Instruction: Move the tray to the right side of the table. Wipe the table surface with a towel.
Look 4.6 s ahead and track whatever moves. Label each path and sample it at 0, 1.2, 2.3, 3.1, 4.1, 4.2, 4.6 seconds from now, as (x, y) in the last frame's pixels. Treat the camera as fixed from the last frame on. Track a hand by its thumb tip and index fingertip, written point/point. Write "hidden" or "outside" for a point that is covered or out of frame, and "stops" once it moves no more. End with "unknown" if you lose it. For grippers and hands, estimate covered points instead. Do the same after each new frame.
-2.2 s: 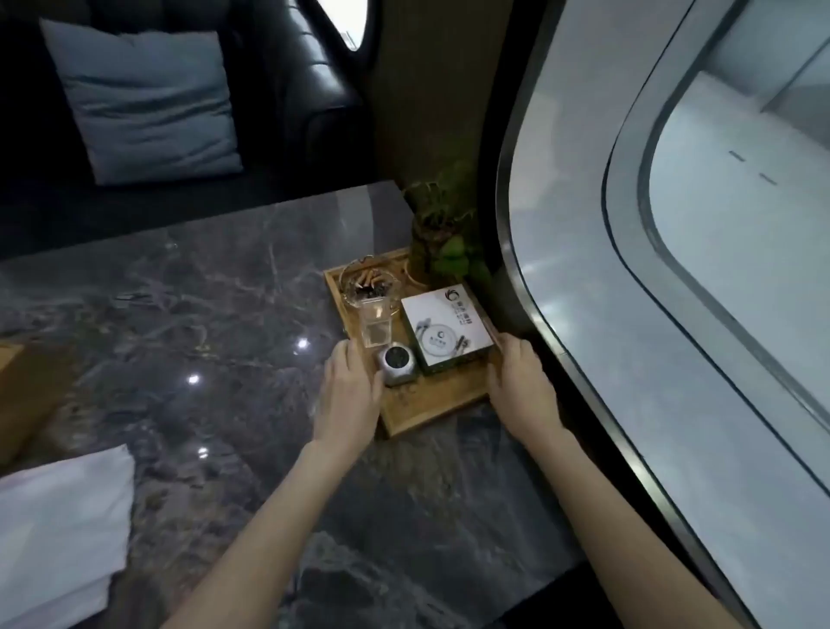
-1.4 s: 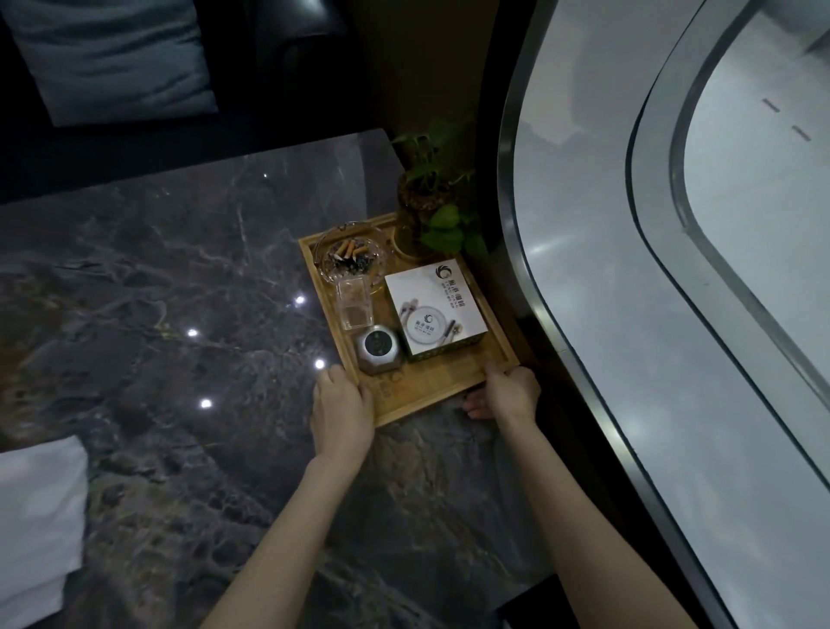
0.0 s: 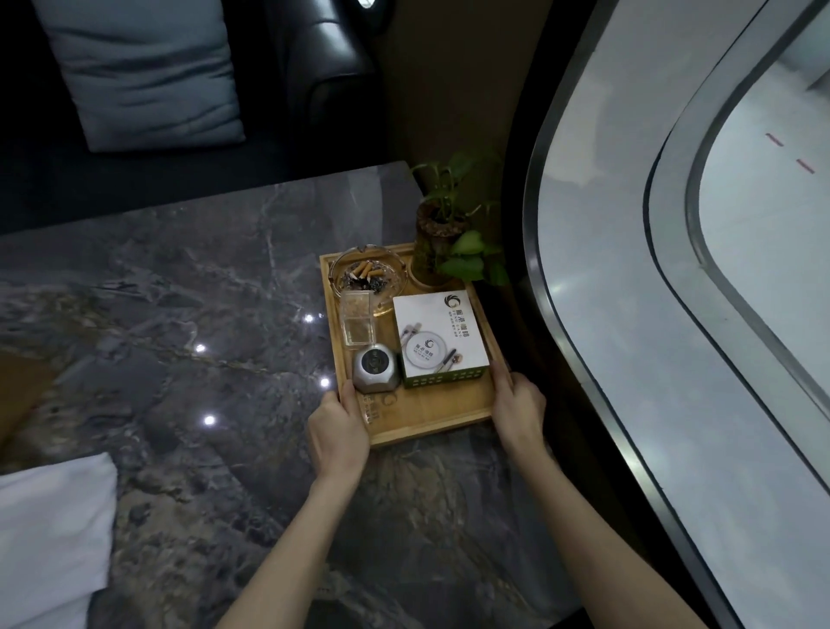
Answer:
wooden tray with plant, ashtray and small items: (410, 340) (221, 431) (227, 438) (209, 451) stops
white folded towel: (47, 542) (47, 542) (47, 542) (47, 542) (66, 543) (63, 545) (80, 556)
left hand: (344, 378)/(353, 403) (97, 525)/(127, 537) (123, 542)/(115, 566) (88, 546)/(91, 580) (12, 605)/outside (12, 605)/outside (13, 604)/outside
right hand: (500, 358)/(492, 378) (320, 449)/(314, 494) (310, 472)/(340, 479) (234, 447)/(265, 462) (39, 525)/(45, 475) (27, 537)/(41, 497) outside

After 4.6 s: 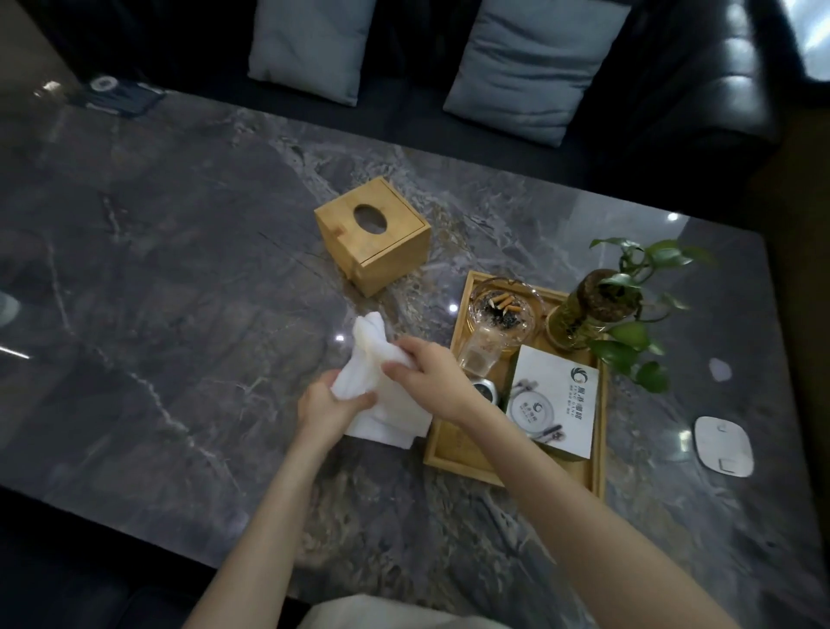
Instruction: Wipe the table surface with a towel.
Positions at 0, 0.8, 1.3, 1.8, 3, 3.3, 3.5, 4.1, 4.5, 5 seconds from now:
white folded towel: (379, 386) (640, 397) (780, 507) outside (748, 353) (766, 340) (754, 309) (725, 347) (746, 327) (733, 344)
left hand: (375, 394)/(350, 376) (665, 415)/(644, 349) (741, 505)/(701, 467) (709, 404)/(687, 364) (669, 399)/(634, 359) stops
right hand: (383, 362)/(384, 360) (729, 417)/(585, 381) outside/(813, 458) outside (684, 368)/(727, 341) (716, 353)/(741, 328) (708, 322)/(730, 295) (704, 377)/(696, 346) (715, 347)/(719, 319) (708, 359)/(701, 338)

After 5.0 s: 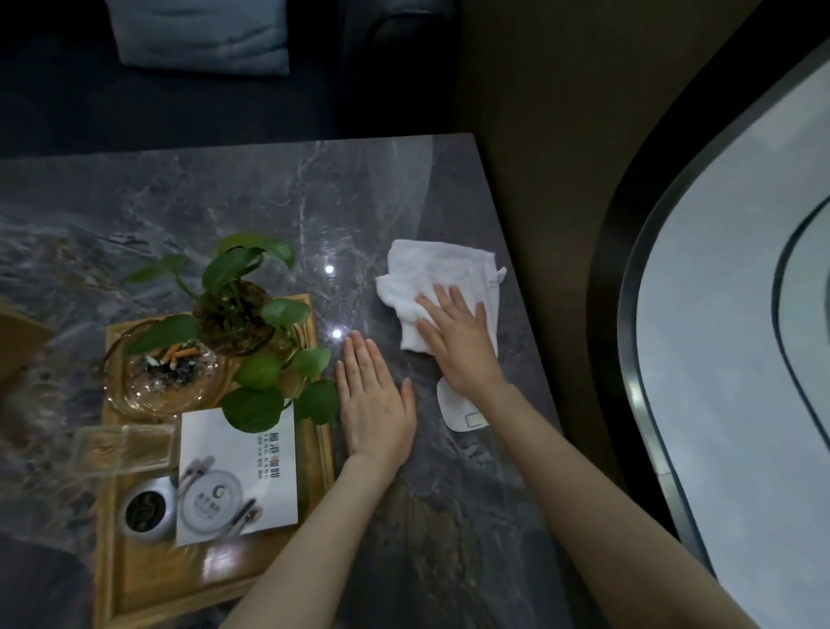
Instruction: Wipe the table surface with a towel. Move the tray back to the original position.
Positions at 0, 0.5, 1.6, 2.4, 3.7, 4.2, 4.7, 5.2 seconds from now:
wooden tray with plant, ashtray and small items: (215, 457) (215, 457) (215, 457) (215, 457) (216, 448) (211, 456) (218, 455) (263, 431)
white folded towel: (438, 291) (478, 299) (5, 606) (38, 497) (18, 500) stops
left hand: (401, 378)/(360, 346) (441, 389)/(416, 352) outside outside (110, 586)/(101, 560) (88, 585)/(93, 582) (53, 545)/(105, 539) (121, 507)/(172, 539)
right hand: (422, 316)/(419, 290) (527, 267)/(474, 273) outside (17, 507)/(50, 483) (323, 521)/(337, 502) (321, 522)/(334, 515) (325, 474)/(332, 490) (372, 433)/(370, 466)

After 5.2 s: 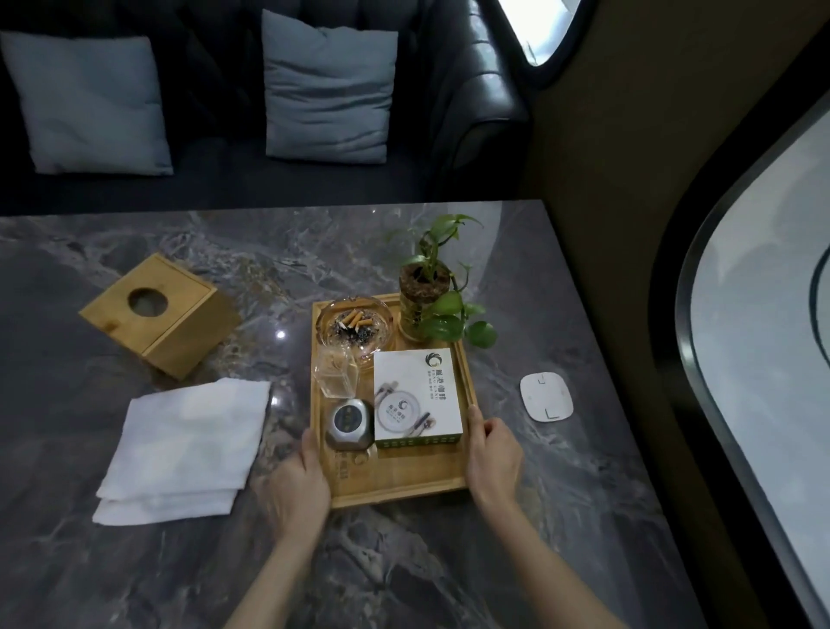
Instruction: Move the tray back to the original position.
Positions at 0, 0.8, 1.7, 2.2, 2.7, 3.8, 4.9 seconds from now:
wooden tray with plant, ashtray and small items: (392, 397) (514, 372) (520, 385) (520, 385) (525, 383) (542, 342) (539, 341)
left hand: (305, 427)/(327, 465) (445, 388)/(459, 420) (474, 411)/(462, 435) (473, 421)/(459, 439) (497, 469)/(454, 431) (533, 420)/(486, 378) (523, 417)/(487, 374)
right hand: (476, 404)/(471, 435) (607, 384)/(600, 414) (615, 406)/(620, 424) (620, 431)/(622, 434) (583, 485)/(609, 449) (590, 426)/(626, 398) (582, 422)/(623, 394)

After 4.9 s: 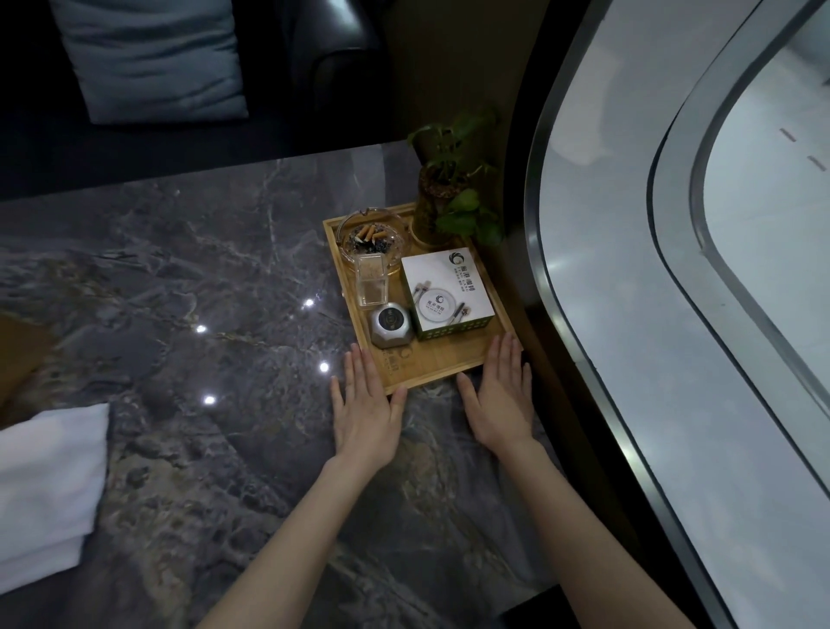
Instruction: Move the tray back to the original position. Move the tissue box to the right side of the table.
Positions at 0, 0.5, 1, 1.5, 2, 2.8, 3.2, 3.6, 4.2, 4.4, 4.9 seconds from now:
wooden tissue box: (18, 353) (18, 353) (18, 353) (10, 351) (26, 355) (10, 262) (180, 240) (337, 292) (448, 435) (452, 464) (446, 475)
left hand: (402, 381)/(360, 343) (338, 373)/(342, 371) outside outside outside outside outside/(0, 242) (222, 317)/(227, 299) (397, 463)/(384, 430) (411, 495)/(394, 458) (407, 506)/(395, 473)
right hand: (463, 371)/(500, 334) (383, 389)/(404, 382) (55, 320)/(85, 312) outside/(9, 273) outside outside (123, 238)/(145, 220) (350, 327)/(368, 299) (500, 515)/(504, 480) (503, 548)/(506, 515) (497, 566)/(496, 533)

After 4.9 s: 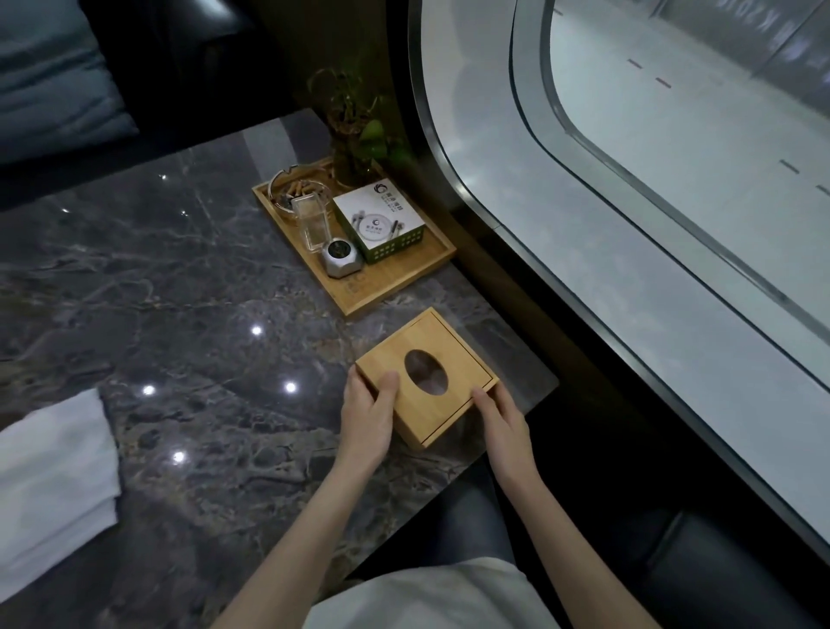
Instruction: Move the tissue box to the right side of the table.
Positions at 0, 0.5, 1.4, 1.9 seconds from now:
wooden tissue box: (425, 377) (427, 375) (441, 319) (451, 281)
left hand: (394, 369)/(379, 359) (421, 414)/(365, 361) (432, 351)/(383, 306) (442, 311)/(398, 270)
right hand: (474, 386)/(469, 369) (436, 422)/(468, 369) (445, 362)/(474, 320) (454, 322)/(486, 284)

